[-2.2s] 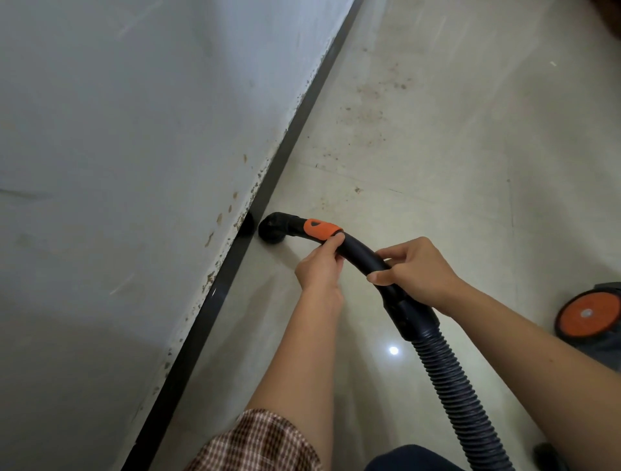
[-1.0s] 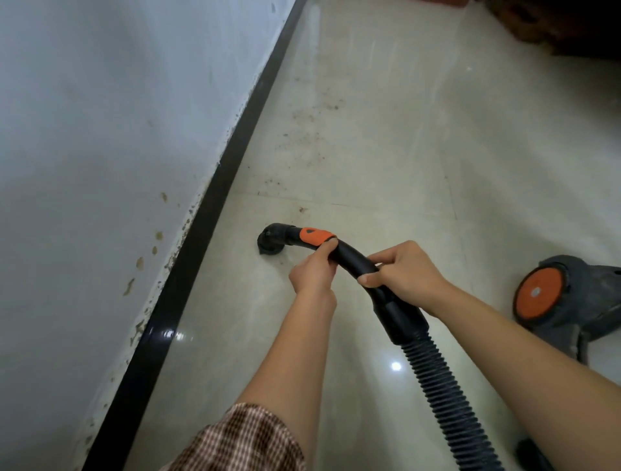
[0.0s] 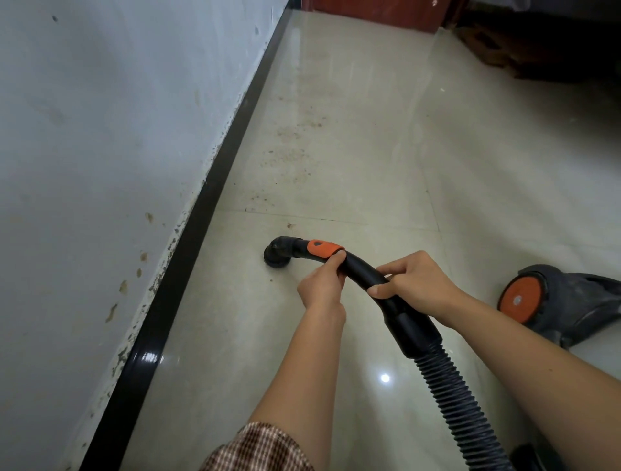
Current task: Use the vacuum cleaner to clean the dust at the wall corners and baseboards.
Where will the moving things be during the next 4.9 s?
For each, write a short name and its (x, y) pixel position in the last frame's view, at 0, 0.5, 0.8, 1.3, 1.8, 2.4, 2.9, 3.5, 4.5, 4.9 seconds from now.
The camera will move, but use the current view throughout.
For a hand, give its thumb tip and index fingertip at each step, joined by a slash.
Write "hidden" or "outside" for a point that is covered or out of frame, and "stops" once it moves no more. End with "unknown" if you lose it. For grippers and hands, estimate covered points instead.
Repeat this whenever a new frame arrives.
black vacuum hose handle with orange slider and round brush nozzle: (361, 272) (383, 282) (403, 280) (437, 280) (419, 251) (385, 224) (354, 219) (350, 226) (345, 246) (301, 249)
left hand: (348, 254)/(342, 260) (368, 265)/(360, 270) (390, 262)/(382, 266) (423, 263)/(413, 267) (407, 236)/(397, 240) (375, 212)/(370, 219) (344, 207)/(339, 216) (337, 213)/(333, 222) (327, 230)/(322, 240) (285, 232)/(280, 244)
right hand: (374, 295)/(369, 288) (399, 306)/(392, 298) (417, 304)/(411, 295) (449, 305)/(445, 292) (427, 270)/(425, 262) (394, 242)/(388, 231) (362, 235)/(355, 225) (360, 243)/(353, 234) (358, 265)/(348, 255) (313, 267)/(303, 256)

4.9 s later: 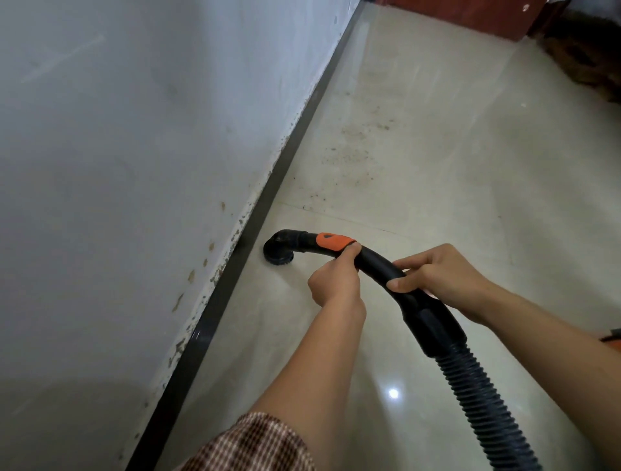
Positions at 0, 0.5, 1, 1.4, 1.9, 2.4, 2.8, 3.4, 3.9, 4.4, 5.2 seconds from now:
black vacuum hose handle with orange slider and round brush nozzle: (378, 267) (366, 256) (362, 216) (390, 210) (432, 203) (418, 189) (396, 178) (375, 165) (385, 163) (416, 175) (466, 197)
left hand: (361, 245)/(353, 256) (349, 237)/(345, 245) (351, 200)/(341, 214) (378, 196)/(370, 204) (418, 189)/(407, 198) (404, 180)/(394, 185) (382, 168)/(375, 175) (364, 155)/(355, 163) (375, 153)/(368, 159) (403, 163)/(395, 169) (451, 185)/(442, 191)
right hand: (393, 291)/(383, 276) (379, 279)/(371, 266) (372, 234)/(367, 227) (401, 227)/(397, 219) (447, 218)/(446, 214) (432, 205)/(425, 194) (406, 190)/(402, 181) (385, 177)/(381, 167) (395, 176)/(390, 167) (426, 188)/(421, 178) (480, 211)/(473, 199)

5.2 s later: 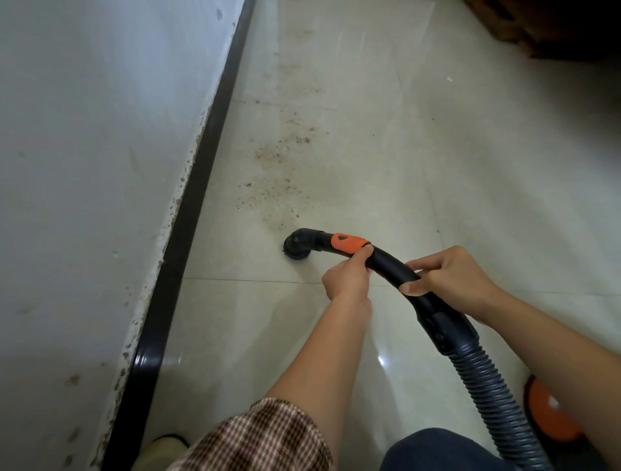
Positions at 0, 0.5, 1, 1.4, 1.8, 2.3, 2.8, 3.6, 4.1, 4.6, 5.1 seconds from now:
black vacuum hose handle with orange slider and round brush nozzle: (391, 268) (388, 285) (436, 284) (475, 285) (429, 254) (386, 221) (379, 228) (349, 225) (324, 213) (299, 208) (336, 223)
left hand: (374, 249)/(366, 256) (371, 267)/(362, 270) (419, 264)/(408, 267) (457, 265)/(448, 267) (416, 239)/(408, 240) (375, 207)/(366, 211) (364, 212)/(353, 220) (333, 209)/(324, 217) (311, 199)/(304, 206) (286, 194)/(280, 203) (321, 206)/(312, 218)
right hand: (407, 292)/(397, 277) (403, 311)/(394, 295) (452, 310)/(447, 300) (487, 311)/(484, 299) (443, 277)/(436, 262) (395, 239)/(391, 226) (392, 246)/(385, 234) (359, 242)/(352, 229) (335, 230)/(327, 217) (310, 225)/(303, 212) (350, 241)/(341, 226)

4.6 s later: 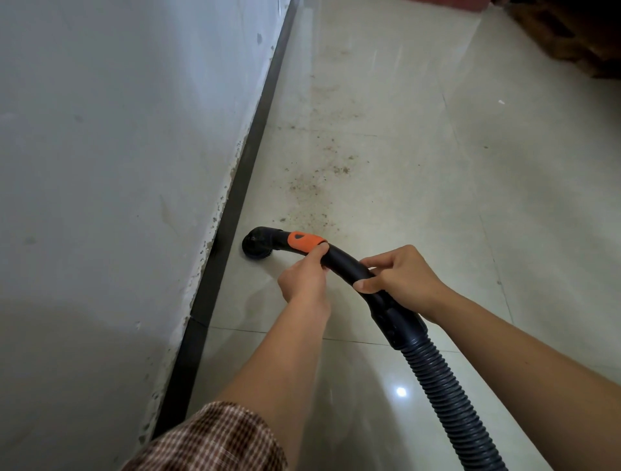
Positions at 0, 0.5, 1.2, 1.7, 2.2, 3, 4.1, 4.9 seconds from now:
black vacuum hose handle with orange slider and round brush nozzle: (346, 266) (392, 289) (421, 304) (375, 255) (361, 239) (418, 261) (461, 261) (480, 258)
left hand: (329, 246)/(321, 255) (372, 264)/(360, 277) (403, 282)/(382, 281) (357, 240)/(345, 242) (347, 223)/(337, 226) (399, 241)/(391, 249) (445, 242)/(435, 246) (465, 238)/(456, 240)
right hand: (360, 289)/(353, 275) (411, 315)/(400, 297) (443, 336)/(432, 317) (390, 275)/(381, 265) (370, 258)/(366, 249) (434, 284)/(429, 274) (474, 284)/(469, 272) (491, 280)/(486, 268)

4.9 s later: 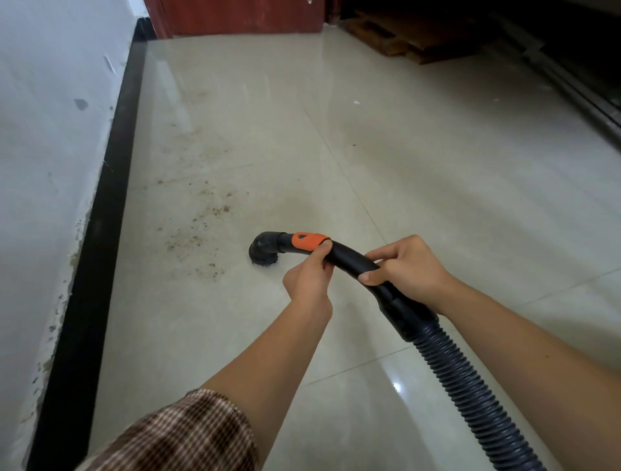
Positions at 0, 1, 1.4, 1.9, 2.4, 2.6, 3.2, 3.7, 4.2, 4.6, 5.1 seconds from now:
black vacuum hose handle with orange slider and round brush nozzle: (352, 261) (328, 252) (310, 261) (283, 272) (239, 274) (224, 277) (201, 279) (241, 266) (272, 257) (293, 257) (283, 267)
left hand: (335, 245)/(329, 249) (312, 236)/(302, 241) (292, 247)/(283, 254) (266, 257)/(258, 263) (221, 260)/(215, 265) (207, 263)/(201, 268) (182, 266)/(173, 270) (223, 251)/(216, 257) (256, 242)/(250, 248) (277, 242)/(270, 247) (267, 251)/(260, 257)
right hand: (365, 281)/(358, 270) (340, 269)/(336, 254) (326, 280)/(319, 265) (298, 289)/(289, 276) (249, 290)/(240, 281) (235, 293)/(227, 285) (207, 297)/(205, 279) (247, 285)/(250, 261) (280, 276)/(283, 252) (301, 275)/(303, 255) (298, 284)/(287, 273)

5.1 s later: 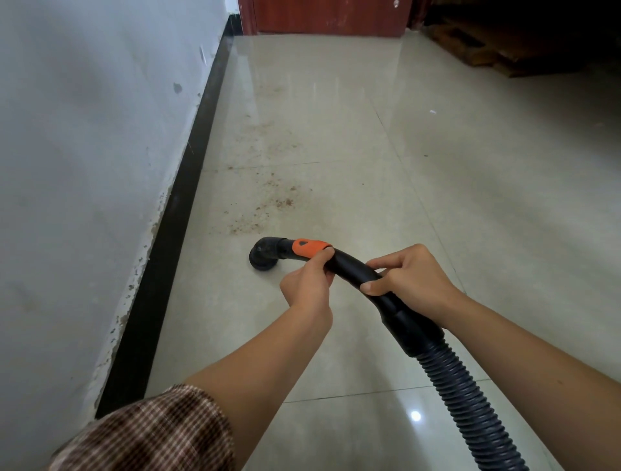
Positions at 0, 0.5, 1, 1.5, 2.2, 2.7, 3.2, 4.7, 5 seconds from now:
black vacuum hose handle with orange slider and round brush nozzle: (352, 270) (378, 257) (349, 242) (315, 230) (270, 216) (301, 212) (347, 212) (387, 197) (415, 195)
left hand: (335, 251)/(327, 256) (365, 238)/(358, 243) (338, 226)/(330, 229) (301, 215)/(295, 220) (257, 204)/(251, 210) (289, 200)/(283, 205) (334, 198)/(326, 201) (377, 183)/(372, 185) (406, 180)/(401, 184)
right hand: (367, 291)/(359, 278) (387, 278)/(387, 258) (356, 260)/(356, 250) (322, 245)/(322, 228) (281, 229)/(272, 221) (311, 225)/(305, 219) (355, 224)/(352, 213) (390, 208)/(391, 206) (418, 208)/(421, 206)

